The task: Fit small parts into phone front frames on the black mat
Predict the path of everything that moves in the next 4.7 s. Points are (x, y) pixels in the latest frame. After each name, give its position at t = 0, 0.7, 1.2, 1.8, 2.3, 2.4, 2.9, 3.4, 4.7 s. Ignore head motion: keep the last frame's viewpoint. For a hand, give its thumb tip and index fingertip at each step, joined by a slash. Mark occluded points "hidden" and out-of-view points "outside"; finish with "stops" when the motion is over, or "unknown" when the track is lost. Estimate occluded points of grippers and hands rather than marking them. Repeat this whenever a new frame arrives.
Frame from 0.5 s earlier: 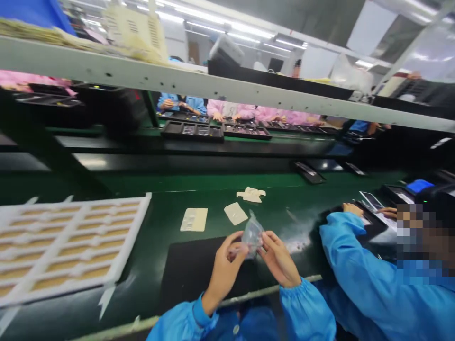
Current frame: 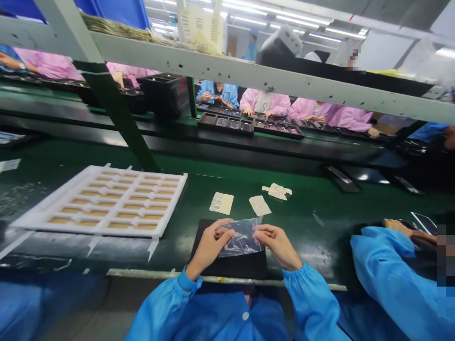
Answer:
clear plastic zip bag: (240, 238) (232, 225) (241, 237) (239, 256) (224, 239) (219, 231) (221, 230) (236, 234) (225, 231)
left hand: (233, 230)/(231, 222) (233, 226)/(236, 229) (237, 224)/(240, 221) (242, 230)/(239, 242) (221, 216)/(222, 223) (214, 212)/(215, 217) (218, 208)/(216, 212) (235, 213)/(233, 218) (254, 224)/(249, 225)
right hand: (255, 234)/(254, 229) (230, 233)/(238, 234) (244, 227)/(242, 231) (247, 229)/(246, 232) (269, 257)/(272, 248) (283, 270)/(285, 268) (305, 273)/(303, 275) (310, 272)/(332, 289) (262, 208)/(260, 211)

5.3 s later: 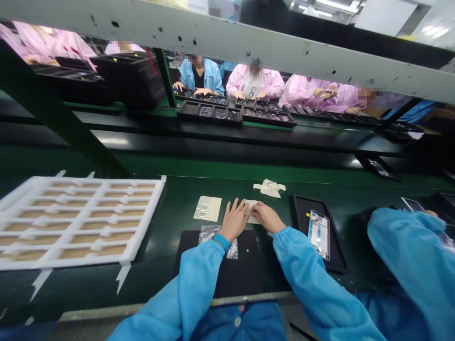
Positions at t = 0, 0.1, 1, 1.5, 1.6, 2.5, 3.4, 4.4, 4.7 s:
clear plastic zip bag: (215, 241) (215, 241) (215, 241) (215, 240) (217, 238) (225, 235) (226, 240) (233, 221) (230, 220)
left hand: (248, 214)/(249, 204) (248, 214)/(250, 204) (246, 209)/(248, 203) (239, 225)/(237, 227) (238, 242)/(234, 247) (237, 247)/(239, 250) (232, 244)/(234, 249) (248, 226)/(251, 218) (247, 224)/(249, 227)
right hand: (253, 212)/(251, 214) (253, 213)/(252, 214) (262, 213)/(264, 216) (262, 223)/(262, 225) (257, 227)/(258, 230) (246, 247)/(243, 250) (244, 233)/(241, 233) (255, 207)/(253, 209) (255, 225)/(251, 227)

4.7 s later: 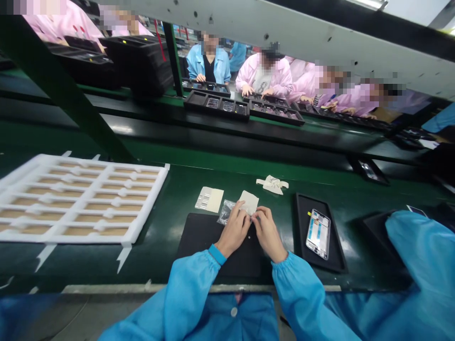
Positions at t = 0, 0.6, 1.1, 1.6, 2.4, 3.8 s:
clear plastic zip bag: (230, 213) (244, 218) (259, 220) (289, 220) (311, 250) (287, 230)
left hand: (248, 217)/(250, 220) (243, 217)/(245, 216) (249, 192)/(249, 191) (254, 193)/(252, 189) (272, 220)/(275, 215) (273, 232)/(268, 236)
right hand: (256, 219)/(252, 220) (255, 212)/(251, 208) (271, 208)/(262, 211) (310, 215)/(304, 207) (316, 246)/(336, 272) (304, 212)/(306, 218)

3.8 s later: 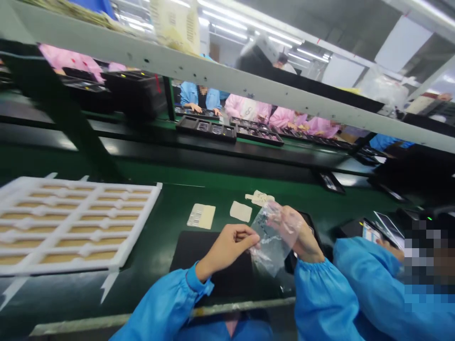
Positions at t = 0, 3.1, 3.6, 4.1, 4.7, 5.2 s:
clear plastic zip bag: (274, 238) (284, 71) hidden hidden hidden hidden
phone front frame with blue strips: (302, 240) (302, 240) (302, 240) (303, 241) (293, 245) (202, 263)
right hand: (284, 217)/(287, 223) (298, 50)/(302, 53) (318, 64)/(322, 60) (302, 238)/(311, 234) (288, 248)/(305, 238) (245, 223)/(244, 216)

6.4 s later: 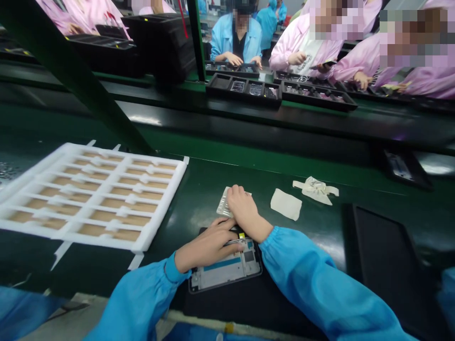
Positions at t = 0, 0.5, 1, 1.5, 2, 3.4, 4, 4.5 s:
phone front frame with blue strips: (225, 265) (228, 267) (240, 266) (239, 260) (236, 257) (229, 279) (233, 286) (236, 288)
phone front frame with blue strips: hidden hidden (438, 280) (438, 280) (438, 280) (408, 270) (268, 249) (268, 249)
shallow black plastic tray: hidden hidden (437, 284) (437, 284) (437, 284) (437, 284) (415, 271) (282, 133)
tiny silver side button: hidden (262, 219) (269, 264) hidden hidden hidden hidden hidden
left hand: (246, 249)/(235, 255) (245, 254)/(239, 252) (264, 277)/(265, 256) (255, 266)/(260, 263) (256, 268)/(256, 263) (241, 292)/(254, 293) (255, 310)/(260, 301) (258, 302)/(252, 302)
right hand: (234, 198)/(226, 199) (267, 220)/(267, 221) (272, 267)/(276, 270) (333, 263)/(331, 256) (387, 291)/(388, 287) (399, 274)/(445, 276) (359, 274)/(373, 272) (273, 169)/(273, 163)

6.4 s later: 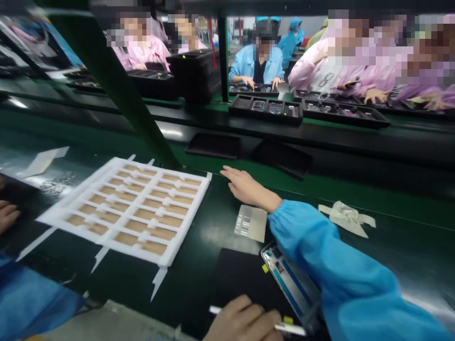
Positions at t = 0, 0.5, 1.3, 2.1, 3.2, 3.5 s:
phone front frame with blue strips: (257, 320) (262, 314) (288, 339) outside (233, 280) (232, 281)
left hand: (275, 324)/(272, 334) (278, 330)/(283, 331) outside/(286, 339) outside (244, 259)/(245, 262) (245, 260)/(245, 263)
right hand: (233, 186)/(220, 174) (307, 334)/(297, 317) outside outside (246, 220)/(241, 219) (251, 205)/(247, 208)

